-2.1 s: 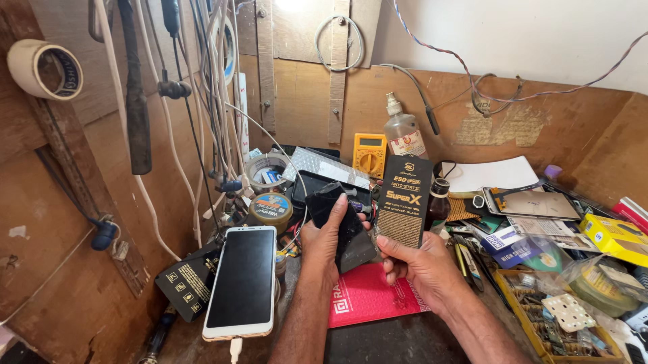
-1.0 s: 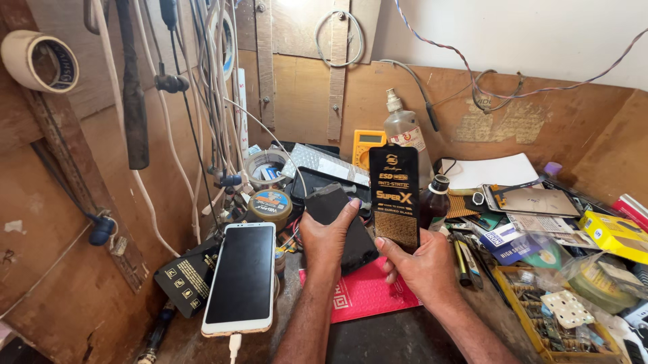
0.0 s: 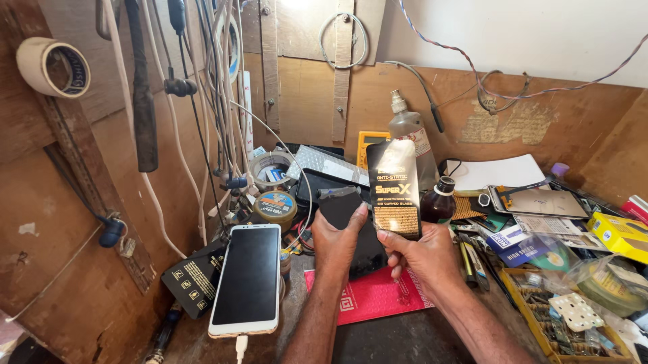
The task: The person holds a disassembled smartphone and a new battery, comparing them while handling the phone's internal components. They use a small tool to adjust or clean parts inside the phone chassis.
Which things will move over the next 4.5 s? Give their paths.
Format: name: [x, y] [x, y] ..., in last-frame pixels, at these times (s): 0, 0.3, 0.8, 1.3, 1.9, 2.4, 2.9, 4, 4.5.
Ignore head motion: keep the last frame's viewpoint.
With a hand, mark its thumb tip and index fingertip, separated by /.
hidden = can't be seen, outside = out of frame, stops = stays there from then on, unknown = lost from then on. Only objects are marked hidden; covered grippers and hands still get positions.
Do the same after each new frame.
black smartphone: [352, 232] [354, 229] [352, 229] [358, 233] [358, 235] stops
black and gold Super X screen protector: [394, 190] [393, 194] [390, 190] [399, 194] [397, 190] [397, 177] [394, 171] [395, 178] [398, 193]
left hand: [364, 207]/[350, 201] [355, 202]/[354, 197] [343, 197]/[352, 198] [357, 209]/[330, 188] [359, 211]/[346, 195] [364, 213]/[353, 198] [364, 214]/[353, 199] [362, 213]/[349, 198] [358, 213]/[344, 198]
right hand: [381, 234]/[384, 234] [389, 225]/[386, 228] [386, 224]/[385, 230] [386, 237]/[389, 238] [382, 229]/[385, 230] [382, 214]/[384, 216] [379, 206]/[382, 208] [379, 217]/[384, 219] [383, 232]/[388, 234]

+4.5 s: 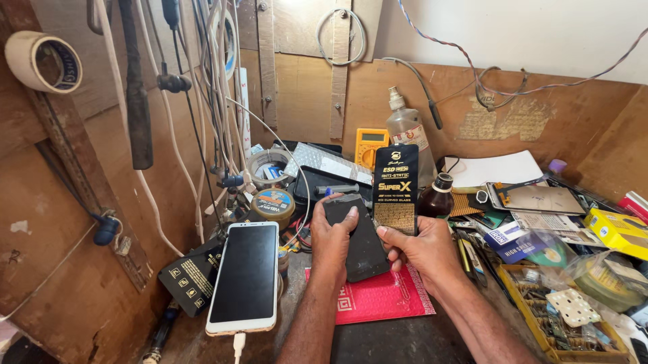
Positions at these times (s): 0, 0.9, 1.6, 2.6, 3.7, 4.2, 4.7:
black and gold Super X screen protector: [395, 191] [405, 208] [403, 205] [404, 195] [400, 204] [413, 203] [428, 217]
left hand: [356, 211]/[342, 196] [357, 209]/[351, 202] [352, 201]/[358, 202] [379, 208]/[320, 188] [368, 213]/[327, 189] stops
right hand: [380, 230]/[386, 232] [390, 249]/[393, 249] [391, 245]/[393, 244] [391, 236]/[391, 235] [386, 239]/[387, 240] [388, 247]/[390, 248] [389, 257]/[391, 257]

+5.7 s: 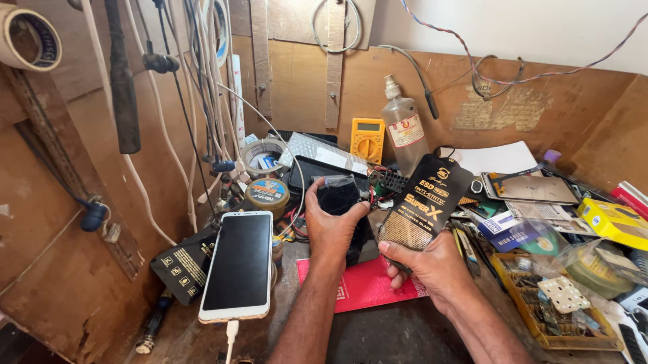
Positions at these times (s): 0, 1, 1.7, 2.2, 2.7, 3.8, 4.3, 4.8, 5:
black smartphone: [347, 219] [352, 218] [353, 209] [331, 212] [329, 212] [340, 219] stops
black and gold Super X screen protector: [423, 208] [430, 210] [430, 203] [399, 232] stops
small dark brown bottle: [438, 191] [438, 191] [438, 191] [438, 191] [434, 196] [405, 203] [398, 212] [402, 207] [404, 208]
left hand: [367, 205]/[323, 178] [371, 200]/[325, 175] [322, 173]/[361, 176] [288, 186]/[339, 177] [290, 188]/[337, 179] [303, 192]/[347, 191] stops
right hand: [383, 246]/[386, 244] [386, 244]/[389, 244] [393, 237]/[390, 227] [455, 211]/[474, 203] [411, 206]/[433, 197] [439, 217]/[398, 178] [428, 215]/[394, 189] [435, 216]/[399, 186] [431, 208]/[398, 185]

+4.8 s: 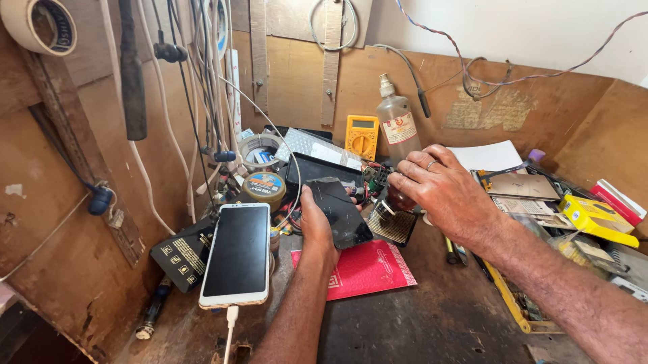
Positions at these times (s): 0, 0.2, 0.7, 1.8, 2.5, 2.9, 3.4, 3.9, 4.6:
black smartphone: [338, 213] [337, 213] [338, 213] [329, 203] [327, 203] [331, 203] [338, 210] [333, 205] [338, 205]
black and gold Super X screen protector: [395, 223] [395, 223] [395, 223] [395, 223] [395, 223] [395, 223] [405, 196] [399, 192] [415, 205]
small dark brown bottle: [400, 196] [401, 197] [404, 193] [429, 196] [431, 191] [438, 191] [438, 191] [438, 191] hidden
left hand: [305, 186]/[346, 189] [304, 186]/[345, 188] [305, 186]/[344, 189] [292, 178]/[338, 171] [289, 179]/[334, 172] [293, 179]/[339, 173] [305, 184]/[347, 184] [299, 181]/[341, 177] [305, 177]/[354, 179]
right hand: [429, 208]/[396, 179] [425, 201]/[395, 178] [431, 194]/[401, 172] [410, 207]/[428, 191] [412, 198]/[441, 187] [443, 200]/[480, 188] [392, 218]/[386, 227] [384, 220]/[381, 229] [379, 240]/[376, 228]

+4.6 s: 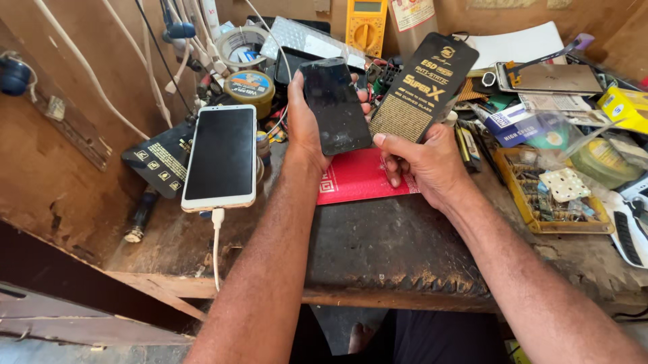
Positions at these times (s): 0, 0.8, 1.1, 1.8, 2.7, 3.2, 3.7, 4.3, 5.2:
black smartphone: [335, 106] [340, 108] [341, 104] [340, 92] [340, 98] [339, 99] [343, 98] [348, 101] [348, 102]
left hand: [296, 72]/[353, 74] [301, 69]/[360, 76] [301, 67]/[359, 73] [301, 52]/[354, 65] [299, 57]/[354, 71] [298, 59]/[349, 72] [302, 57]/[356, 72] [313, 56]/[364, 68] [312, 57]/[363, 76]
right hand: [378, 139]/[376, 126] [377, 147]/[373, 115] [379, 139]/[376, 113] [377, 124]/[377, 116] [377, 128]/[377, 120] [378, 129]/[378, 121] [376, 123]/[378, 103] [380, 131]/[378, 110] [377, 133]/[375, 109]

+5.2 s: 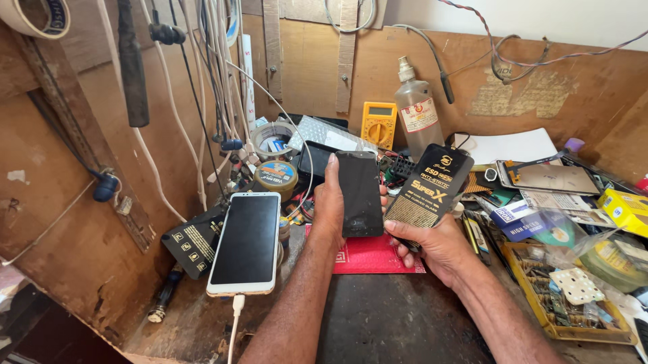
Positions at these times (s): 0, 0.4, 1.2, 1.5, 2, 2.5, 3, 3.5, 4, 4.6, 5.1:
black smartphone: [359, 194] [358, 194] [355, 192] [354, 191] [358, 193] [367, 200] [369, 203] [368, 207] stops
black and gold Super X screen protector: [428, 192] [428, 192] [432, 189] [436, 192] [435, 188] [439, 185] [444, 184] [441, 188] [440, 187] [433, 183] [432, 179]
left hand: [329, 156]/[373, 172] [327, 158]/[371, 174] [325, 158]/[368, 172] [320, 157]/[366, 169] [326, 156]/[373, 172] [345, 159]/[381, 178] [345, 158]/[373, 171] [377, 166]/[342, 154] [387, 221]/[333, 169] [395, 238]/[332, 176] [395, 238]/[332, 177]
right hand: [387, 226]/[384, 202] [385, 225]/[383, 205] [384, 220]/[382, 202] [388, 217]/[385, 203] [388, 218]/[386, 199] [393, 215]/[393, 205] [397, 214]/[402, 217] [395, 214]/[400, 217] [394, 216]/[396, 219] [391, 217]/[394, 223] [387, 213]/[391, 212]

